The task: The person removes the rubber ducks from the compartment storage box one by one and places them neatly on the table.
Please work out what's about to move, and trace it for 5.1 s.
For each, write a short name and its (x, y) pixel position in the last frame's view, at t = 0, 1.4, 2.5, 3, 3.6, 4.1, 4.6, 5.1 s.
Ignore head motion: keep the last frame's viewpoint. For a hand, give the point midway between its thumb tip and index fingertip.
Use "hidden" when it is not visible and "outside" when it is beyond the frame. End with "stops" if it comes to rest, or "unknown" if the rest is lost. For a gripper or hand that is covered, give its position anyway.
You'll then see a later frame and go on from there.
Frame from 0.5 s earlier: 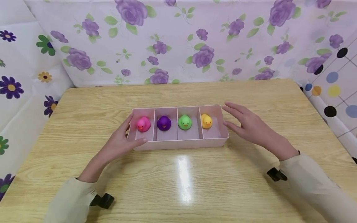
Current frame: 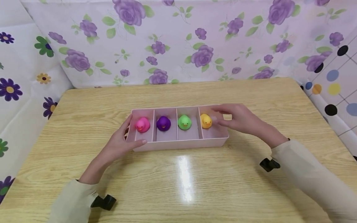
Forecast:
yellow rubber duck: (206, 121) (206, 123) (207, 119) (209, 116) (218, 110) (227, 106) (229, 109) (228, 113)
right hand: (211, 116) (202, 121) (204, 118) (206, 114) (215, 108) (223, 104) (226, 106) (225, 111)

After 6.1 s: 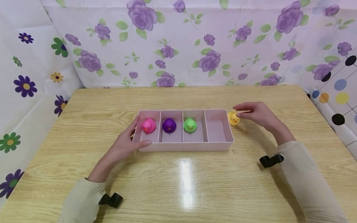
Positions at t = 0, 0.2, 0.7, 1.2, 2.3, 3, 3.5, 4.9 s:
right hand: (232, 111) (231, 110) (226, 110) (220, 111) (197, 117) (186, 123) (187, 127) (186, 127)

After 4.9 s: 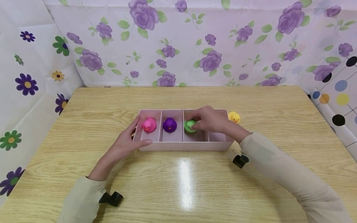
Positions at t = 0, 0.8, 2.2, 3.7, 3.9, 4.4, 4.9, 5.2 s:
green rubber duck: (190, 126) (192, 127) (216, 116) (239, 110) (242, 111) (247, 113) (248, 116) (248, 118)
right hand: (187, 126) (188, 125) (214, 113) (237, 108) (239, 108) (244, 109) (245, 113) (245, 114)

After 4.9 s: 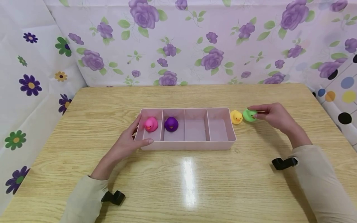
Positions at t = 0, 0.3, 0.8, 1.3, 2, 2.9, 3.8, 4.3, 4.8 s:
right hand: (247, 112) (247, 113) (246, 115) (247, 110) (237, 107) (216, 112) (193, 117) (179, 115) (172, 117)

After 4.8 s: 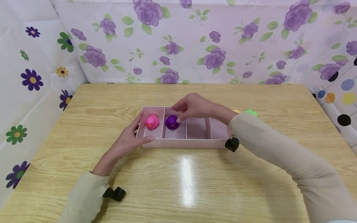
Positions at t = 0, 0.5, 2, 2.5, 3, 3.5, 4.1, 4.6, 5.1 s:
purple rubber duck: (172, 122) (172, 123) (172, 122) (173, 123) (177, 122) (182, 122) (197, 120) (206, 119) (216, 116)
right hand: (173, 115) (168, 121) (166, 121) (168, 121) (172, 118) (178, 119) (193, 118) (204, 117) (213, 114)

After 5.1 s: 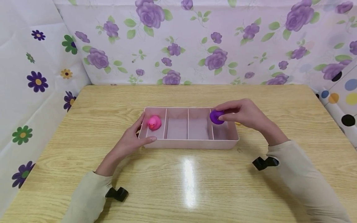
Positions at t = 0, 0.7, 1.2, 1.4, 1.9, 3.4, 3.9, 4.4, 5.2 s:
purple rubber duck: (218, 116) (233, 112) (243, 110) (247, 108) (256, 107) (267, 118) stops
right hand: (215, 115) (230, 110) (240, 106) (244, 105) (252, 103) (263, 114) (263, 115) (266, 108) (247, 108)

